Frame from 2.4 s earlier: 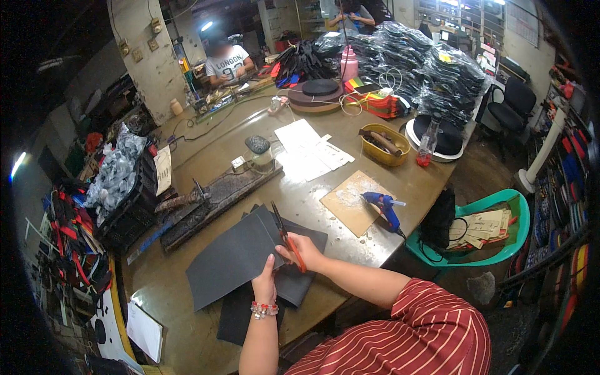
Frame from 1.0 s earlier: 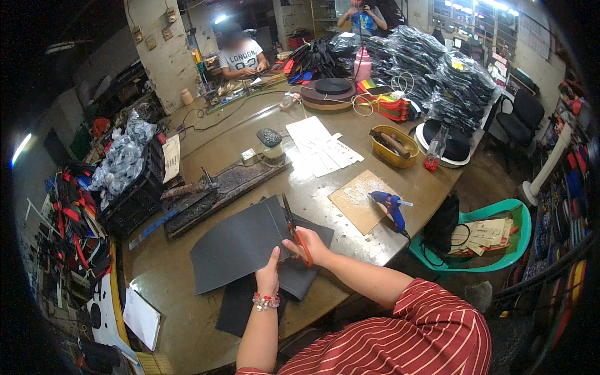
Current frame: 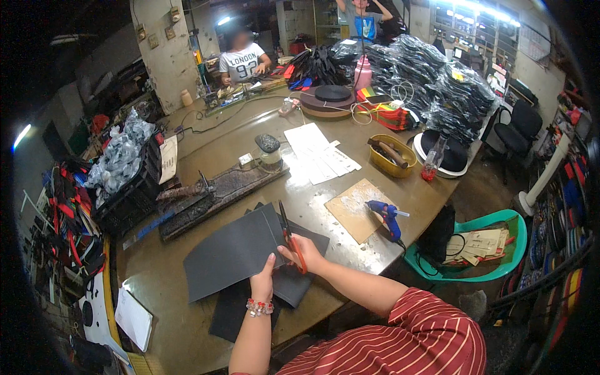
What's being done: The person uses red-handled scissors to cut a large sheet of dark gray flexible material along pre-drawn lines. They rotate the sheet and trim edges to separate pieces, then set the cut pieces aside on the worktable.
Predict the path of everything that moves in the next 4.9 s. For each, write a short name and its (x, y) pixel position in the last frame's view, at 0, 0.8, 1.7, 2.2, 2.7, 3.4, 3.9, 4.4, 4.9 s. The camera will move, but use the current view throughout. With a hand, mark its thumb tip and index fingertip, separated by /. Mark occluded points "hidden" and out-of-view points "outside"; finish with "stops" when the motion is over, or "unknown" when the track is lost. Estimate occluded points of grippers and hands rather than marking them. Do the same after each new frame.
red-handled scissors: (289, 236) (289, 236) (289, 236) (293, 231) (258, 85) (284, 215) (293, 231) (290, 235) (287, 234)
dark gray sheet with drawn line: (235, 251) (233, 252) (234, 253) (229, 256) stops
right hand: (278, 248)/(288, 249) (279, 248)/(288, 249) (279, 248)/(288, 248) (279, 244)/(285, 245) (264, 99)/(276, 93) (280, 213)/(285, 199) (287, 238)/(290, 230) (283, 242)/(289, 234) (283, 244)/(288, 233)

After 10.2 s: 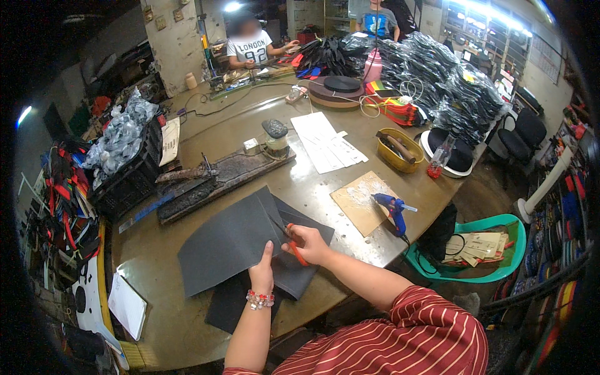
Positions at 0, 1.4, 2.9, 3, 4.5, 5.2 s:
red-handled scissors: (289, 236) (283, 236) (283, 233) (283, 233) (275, 237) (275, 239)
dark gray sheet with drawn line: (232, 241) (228, 243) (229, 243) (229, 243) (92, 285) (86, 298)
left hand: (269, 245)/(262, 238) (268, 245)/(262, 238) (268, 245)/(261, 237) (267, 245)/(261, 237) (124, 312)/(123, 299) (118, 311)/(121, 302)

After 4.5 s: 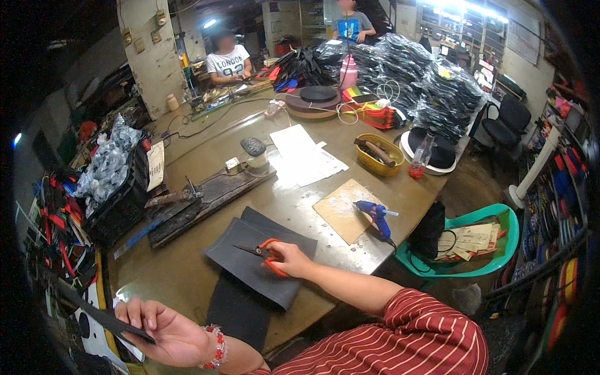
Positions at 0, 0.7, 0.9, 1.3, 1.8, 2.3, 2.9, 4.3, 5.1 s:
red-handled scissors: (262, 253) (263, 255) (262, 255) (265, 253) (270, 250) (269, 271) (256, 265) (265, 258) (274, 254)
dark gray sheet with drawn line: (94, 309) (89, 321) (89, 320) (90, 323) (139, 251) (168, 224) (172, 227) (189, 226) (200, 225)
left hand: (125, 332)/(122, 320) (119, 331)/(121, 323) (118, 331)/(119, 322) (118, 334)/(120, 325) (174, 249)/(174, 239) (194, 238)/(193, 231) (203, 240)/(199, 231) (226, 243)/(220, 235) (241, 244)/(243, 242)
right hand: (265, 264)/(267, 250) (269, 265)/(269, 251) (268, 264)/(269, 250) (268, 262)/(272, 251) (266, 266)/(265, 248) (262, 294)/(270, 279) (255, 292)/(265, 277) (261, 283)/(273, 278) (275, 274)/(279, 275)

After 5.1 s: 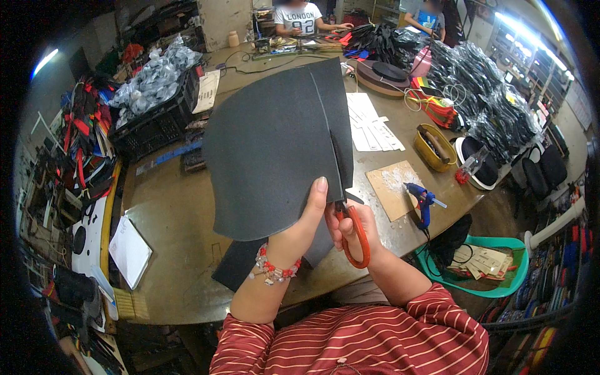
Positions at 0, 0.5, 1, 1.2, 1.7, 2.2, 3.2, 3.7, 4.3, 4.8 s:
red-handled scissors: (343, 202) (362, 193) (372, 186) (377, 186) (382, 185) (390, 182) (391, 212) (390, 183) (398, 182) (399, 185)
dark gray sheet with drawn line: (278, 148) (301, 156) (305, 161) (307, 164) (322, 160) (336, 156) (279, 140) (328, 158) (335, 164) (340, 165)
left hand: (322, 181)/(320, 181) (344, 189)/(344, 194) (354, 198)/(351, 196) (359, 203)/(353, 195) (361, 208)/(356, 192) (345, 202)/(337, 185) (298, 176)/(290, 165) (347, 196)/(338, 182) (361, 205)/(354, 193) (361, 205)/(354, 195)
right hand: (346, 223)/(335, 228) (364, 212)/(350, 220) (372, 199)/(359, 211) (376, 198)/(365, 209) (382, 201)/(367, 206) (384, 194)/(373, 204) (413, 225)/(372, 231) (397, 189)/(369, 203) (398, 188)/(385, 198) (404, 193)/(387, 203)

